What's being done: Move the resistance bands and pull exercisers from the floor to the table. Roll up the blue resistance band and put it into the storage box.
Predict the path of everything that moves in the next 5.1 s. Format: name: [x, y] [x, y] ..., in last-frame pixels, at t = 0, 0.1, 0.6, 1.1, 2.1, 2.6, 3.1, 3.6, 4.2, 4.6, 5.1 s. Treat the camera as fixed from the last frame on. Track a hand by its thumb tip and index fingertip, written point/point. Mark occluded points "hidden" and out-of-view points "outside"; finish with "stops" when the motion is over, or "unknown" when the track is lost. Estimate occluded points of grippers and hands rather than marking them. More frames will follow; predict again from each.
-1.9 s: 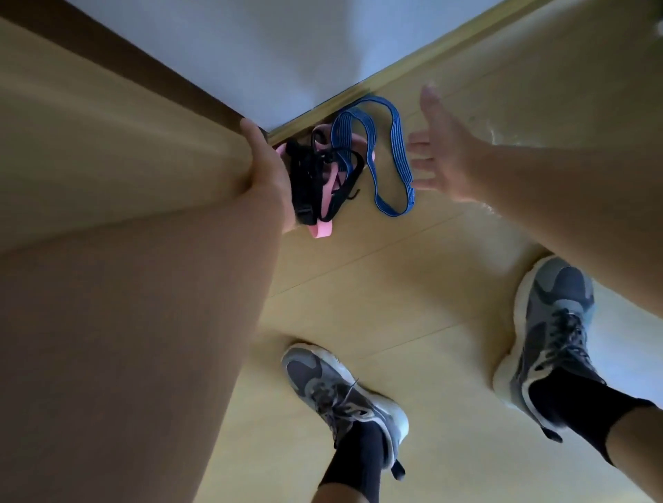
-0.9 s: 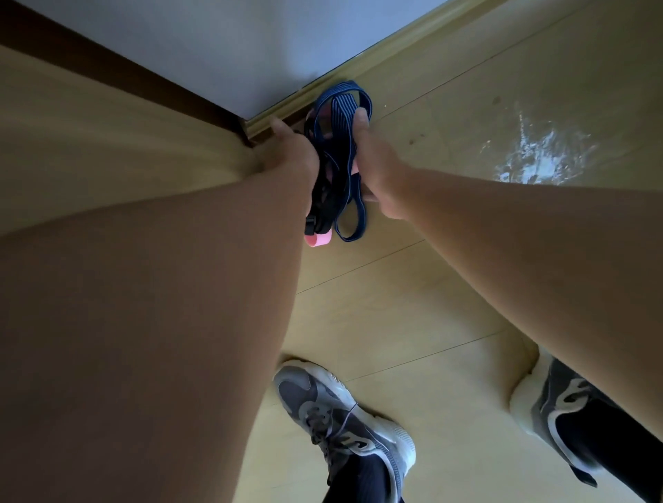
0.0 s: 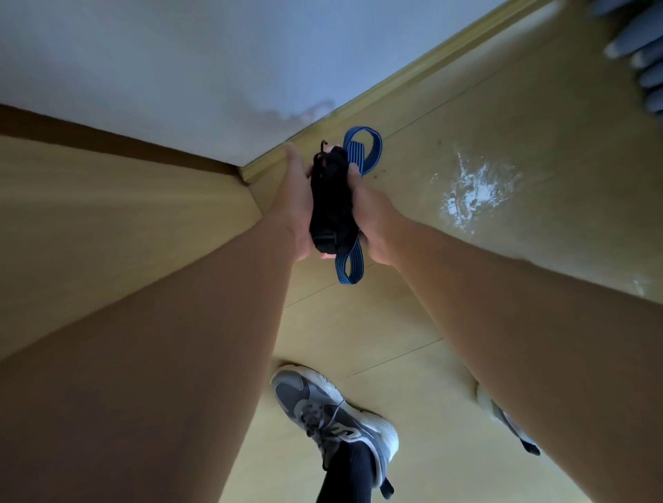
blue striped resistance band: [357, 166] [373, 153] hidden hidden hidden hidden hidden hidden hidden hidden hidden
left hand: [285, 144]/[343, 164] [297, 143]/[357, 159] unknown

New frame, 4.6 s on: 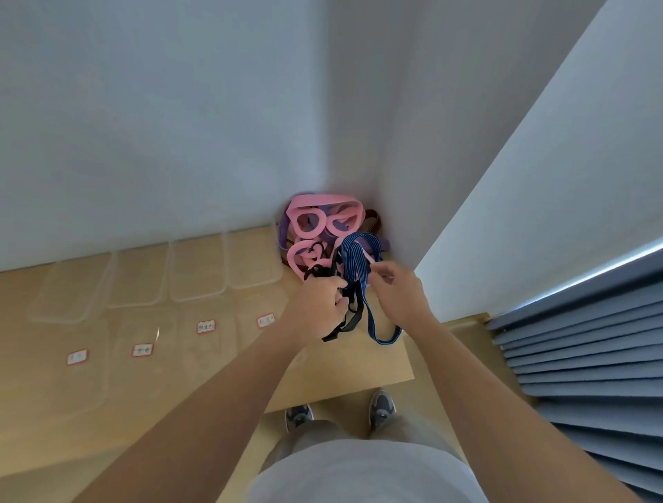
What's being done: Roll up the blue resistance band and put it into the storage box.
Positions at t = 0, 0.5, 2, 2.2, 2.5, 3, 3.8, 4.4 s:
blue striped resistance band: [360, 268] [371, 279] [389, 225] [409, 199] [410, 182] [423, 159] [403, 143] [334, 129]
left hand: [342, 292]/[345, 279] [357, 270]/[367, 268] [349, 168]/[391, 129] [369, 145]/[395, 104] [385, 140]/[368, 98] [395, 130]/[399, 76] [386, 132]/[376, 91] [315, 133]/[313, 80]
right hand: [373, 273]/[369, 267] [360, 264]/[352, 259] [380, 182]/[371, 191] [395, 161]/[387, 169] [418, 139]/[398, 162] [417, 150]/[413, 162] [398, 120]/[386, 82] [365, 139]/[346, 107]

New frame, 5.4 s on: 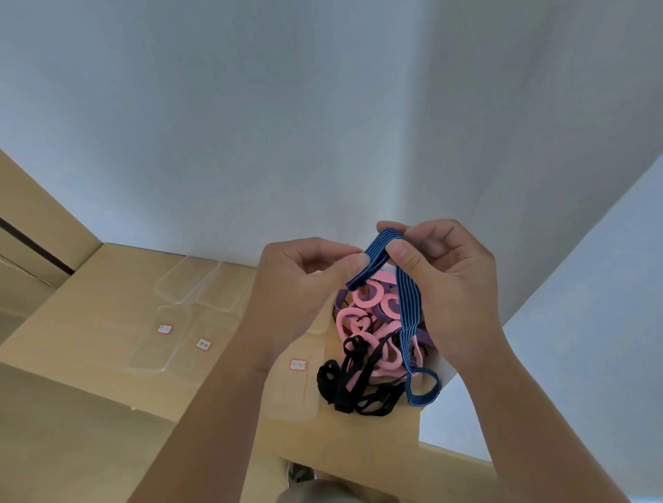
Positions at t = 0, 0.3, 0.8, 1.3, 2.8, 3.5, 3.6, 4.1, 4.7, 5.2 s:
blue striped resistance band: [385, 254] [407, 257] [407, 256] [428, 241] [439, 263] [378, 258] [360, 240] [336, 216] [307, 252] [276, 250]
left hand: [360, 257]/[361, 252] [392, 259]/[387, 239] [403, 249]/[394, 203] [397, 232]/[405, 225] [414, 255]/[426, 254] [373, 239]/[378, 233] [353, 215]/[357, 216] [321, 220]/[338, 204] [284, 253]/[303, 233] [270, 258]/[271, 235]
right hand: [394, 245]/[404, 240] [410, 238]/[413, 233] [419, 269]/[409, 237] [454, 245]/[449, 221] [456, 228]/[449, 231] [389, 226]/[362, 260] [381, 231]/[351, 257] [338, 221]/[331, 247] [316, 240]/[305, 277] [281, 251]/[251, 285]

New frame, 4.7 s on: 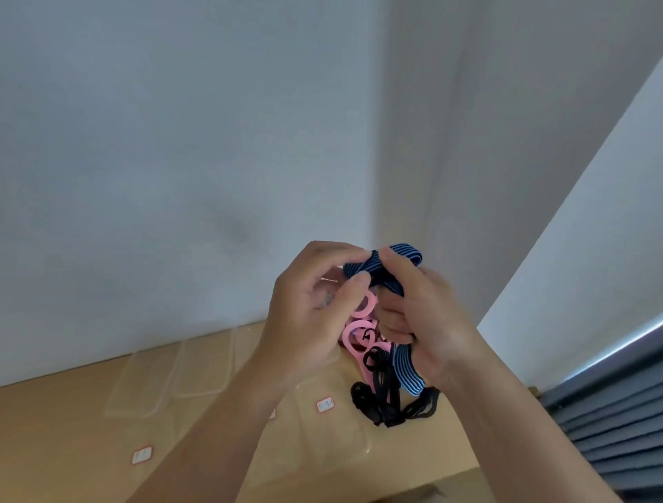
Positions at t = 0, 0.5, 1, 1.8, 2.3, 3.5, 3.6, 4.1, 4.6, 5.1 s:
blue striped resistance band: [381, 265] [347, 277] [344, 299] [368, 256] [358, 207] [363, 188] [371, 185] [385, 182] [371, 173] [369, 182]
left hand: [363, 275]/[367, 251] [337, 289]/[335, 265] [336, 315]/[332, 296] [360, 262]/[349, 244] [359, 219]/[347, 188] [356, 202]/[345, 182] [362, 203]/[351, 177] [349, 189]/[350, 183] [361, 193]/[341, 173] [339, 200]/[326, 188]
right hand: [378, 254]/[394, 288] [352, 276]/[341, 321] [351, 295]/[364, 320] [384, 242]/[372, 266] [381, 203]/[361, 235] [382, 175]/[368, 223] [381, 175]/[366, 230] [370, 178]/[372, 217] [370, 175]/[379, 214] [359, 166]/[368, 226]

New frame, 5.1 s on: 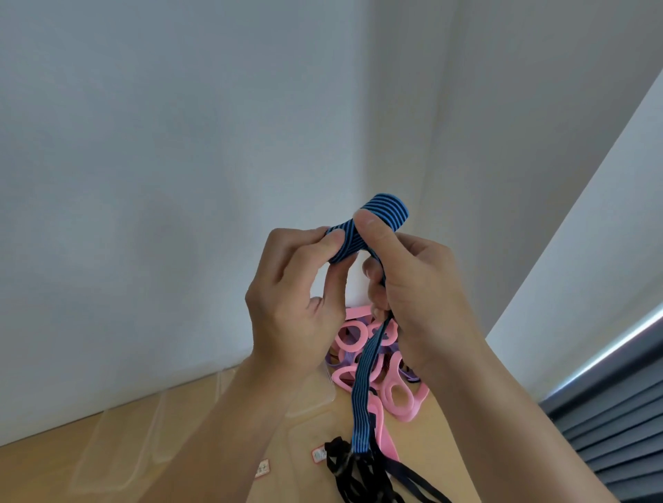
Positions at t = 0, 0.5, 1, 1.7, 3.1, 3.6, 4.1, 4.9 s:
blue striped resistance band: [368, 227] [377, 238] [381, 236] [394, 239] [357, 260] [338, 226] [336, 219] [331, 295]
left hand: [336, 246]/[323, 234] [361, 266]/[348, 241] [372, 258]/[361, 232] [369, 246]/[366, 257] [372, 279]/[371, 227] [340, 239]/[322, 203] [328, 231]/[313, 203] [338, 268]/[345, 264]
right hand: [359, 215]/[369, 271] [370, 223]/[372, 254] [379, 215]/[373, 261] [376, 225]/[355, 265] [351, 279]/[358, 282] [392, 249]/[382, 212] [377, 254]/[375, 227] [367, 257]/[354, 246]

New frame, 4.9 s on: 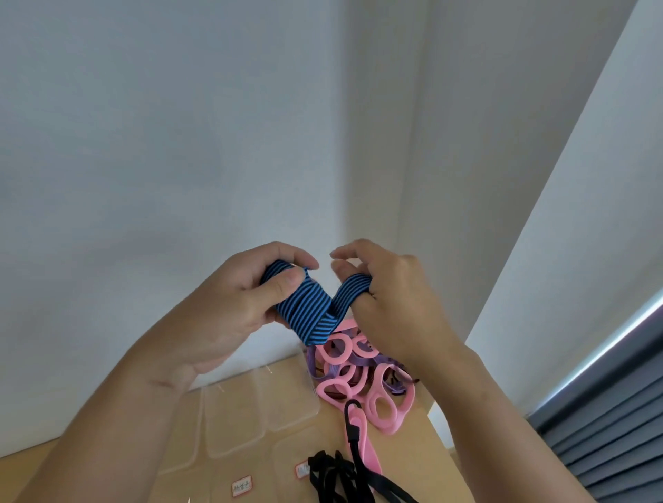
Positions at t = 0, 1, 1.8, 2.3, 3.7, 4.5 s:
blue striped resistance band: [306, 303] [349, 320] [299, 295] [308, 268] [325, 324] [336, 296]
left hand: [311, 278]/[318, 274] [348, 311]/[365, 313] [295, 284]/[307, 267] [290, 263]/[307, 241] [335, 275]/[340, 302] [367, 280]/[353, 280]
right hand: [341, 268]/[329, 258] [353, 238]/[383, 232] [300, 377]/[284, 351] [304, 286]/[308, 290] [344, 321]/[343, 367] [341, 319]/[343, 332]

